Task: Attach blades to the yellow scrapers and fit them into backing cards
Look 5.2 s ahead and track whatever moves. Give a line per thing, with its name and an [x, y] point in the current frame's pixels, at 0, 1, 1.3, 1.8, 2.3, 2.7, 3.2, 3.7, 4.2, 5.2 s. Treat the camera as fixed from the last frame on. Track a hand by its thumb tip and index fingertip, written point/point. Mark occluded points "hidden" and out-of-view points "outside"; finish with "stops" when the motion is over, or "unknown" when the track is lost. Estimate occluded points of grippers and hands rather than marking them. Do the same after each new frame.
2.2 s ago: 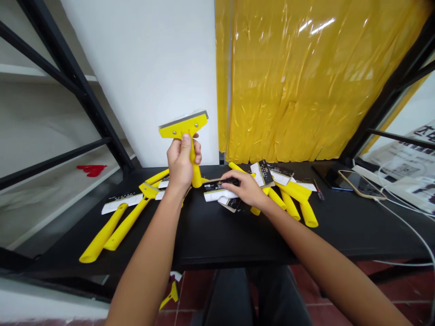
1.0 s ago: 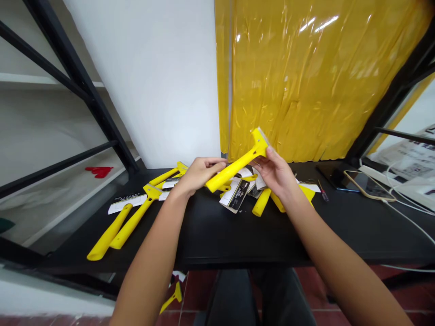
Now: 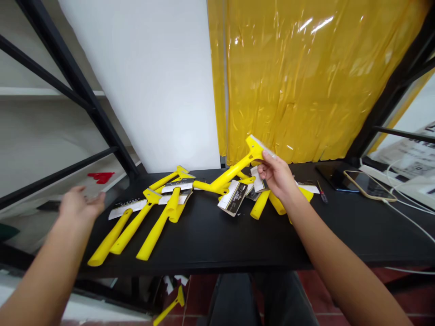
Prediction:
yellow scraper with bare blade: [239, 166] [237, 183] [229, 181] [224, 182] [224, 181] [223, 181] [221, 182] [272, 180] [339, 191] [331, 199]
right hand: [261, 152]/[259, 154] [255, 189]/[256, 178] [259, 193]/[256, 176] [230, 212]/[226, 213] [275, 183]/[287, 176] [265, 192]/[282, 179] [270, 190]/[283, 179] unknown

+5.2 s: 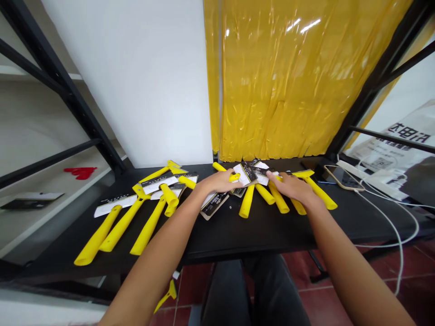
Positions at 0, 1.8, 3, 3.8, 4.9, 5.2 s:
yellow scraper with bare blade: [317, 189] [317, 189] [317, 189] [317, 189] [317, 189] [308, 181]
bunch of carded yellow scrapers: [257, 188] [267, 153] [155, 193] [163, 192] [166, 190] [166, 190]
left hand: [242, 186]/[236, 172] [269, 153]/[266, 134] [163, 181]/[162, 185] [164, 180]/[157, 177] [145, 178]/[133, 183] [154, 177]/[149, 172]
right hand: [267, 174]/[279, 176] [273, 140]/[272, 136] unknown

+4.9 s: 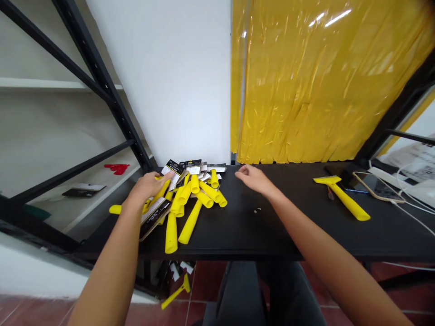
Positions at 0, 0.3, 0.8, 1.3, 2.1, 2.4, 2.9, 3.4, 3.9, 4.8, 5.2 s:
yellow scraper with bare blade: [343, 197] [337, 186] [327, 176] [256, 182] [248, 186] [243, 185] [261, 191] [262, 191] [261, 185] [263, 188] [256, 186]
small screwdriver: [330, 193] hidden hidden hidden [286, 159] [284, 161] [297, 161] [294, 161] [286, 160] [290, 166] [288, 166]
left hand: [173, 174]/[161, 178] [188, 175]/[182, 169] [285, 184]/[282, 183] [255, 167]/[251, 168] [242, 172]/[241, 172] [238, 171]/[236, 171] [269, 173]/[264, 181] [268, 173]/[264, 182] [260, 170]/[260, 182] [263, 174]/[261, 182] [260, 175]/[260, 178]
right hand: [239, 174]/[240, 174] [325, 182]/[331, 182] [322, 183]/[325, 181] [293, 168]/[300, 177] [279, 155]/[280, 158] [287, 155]/[287, 160] [300, 157]/[292, 161] [294, 159]/[287, 162] [284, 162]/[280, 163] [286, 168]/[282, 168] [284, 166]/[279, 168]

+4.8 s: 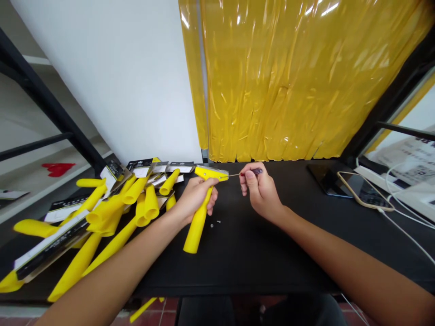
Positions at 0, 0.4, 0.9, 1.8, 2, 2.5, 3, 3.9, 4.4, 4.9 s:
yellow scraper with bare blade: [202, 206] [209, 197] stops
left hand: [221, 181]/[215, 193] [224, 179]/[224, 183] [226, 178]/[224, 184] [227, 178]/[226, 184] [227, 178]/[226, 185] [227, 178]/[226, 184] [228, 180]/[225, 185] [226, 179]/[225, 185] [223, 177]/[223, 179] [223, 177]/[223, 181]
right hand: [245, 174]/[242, 174] [247, 171]/[244, 173] [248, 169]/[244, 171] [250, 167]/[246, 170] [250, 168]/[246, 170] [249, 167]/[245, 169] [244, 165]/[246, 170] [237, 172]/[244, 173] [236, 175]/[243, 174] [244, 165]/[247, 167]

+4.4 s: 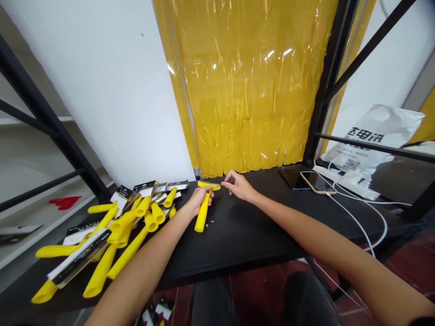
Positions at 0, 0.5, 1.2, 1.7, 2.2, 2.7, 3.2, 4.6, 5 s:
left hand: [213, 188]/[213, 190] [213, 188]/[213, 191] [214, 189]/[215, 192] [215, 189]/[215, 193] [215, 189]/[214, 193] [214, 188]/[215, 195] [219, 192]/[218, 202] [222, 195]/[222, 204] [221, 195]/[223, 202]
right hand: [221, 183]/[227, 182] [226, 175]/[230, 177] [229, 175]/[229, 178] [224, 181]/[224, 184] [225, 177]/[224, 179] [227, 178]/[226, 176] [226, 176]/[226, 177] [223, 172]/[219, 176] [224, 172]/[222, 176]

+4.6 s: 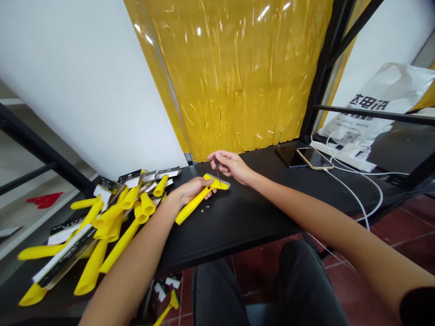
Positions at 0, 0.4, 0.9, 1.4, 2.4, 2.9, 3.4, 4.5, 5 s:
right hand: [214, 155]/[210, 160] [214, 155]/[213, 160] [217, 153]/[216, 154] [219, 157]/[214, 156] [211, 163]/[220, 161] [213, 160]/[212, 162] [214, 160]/[217, 159] [214, 155]/[217, 156] [213, 156]/[213, 156]

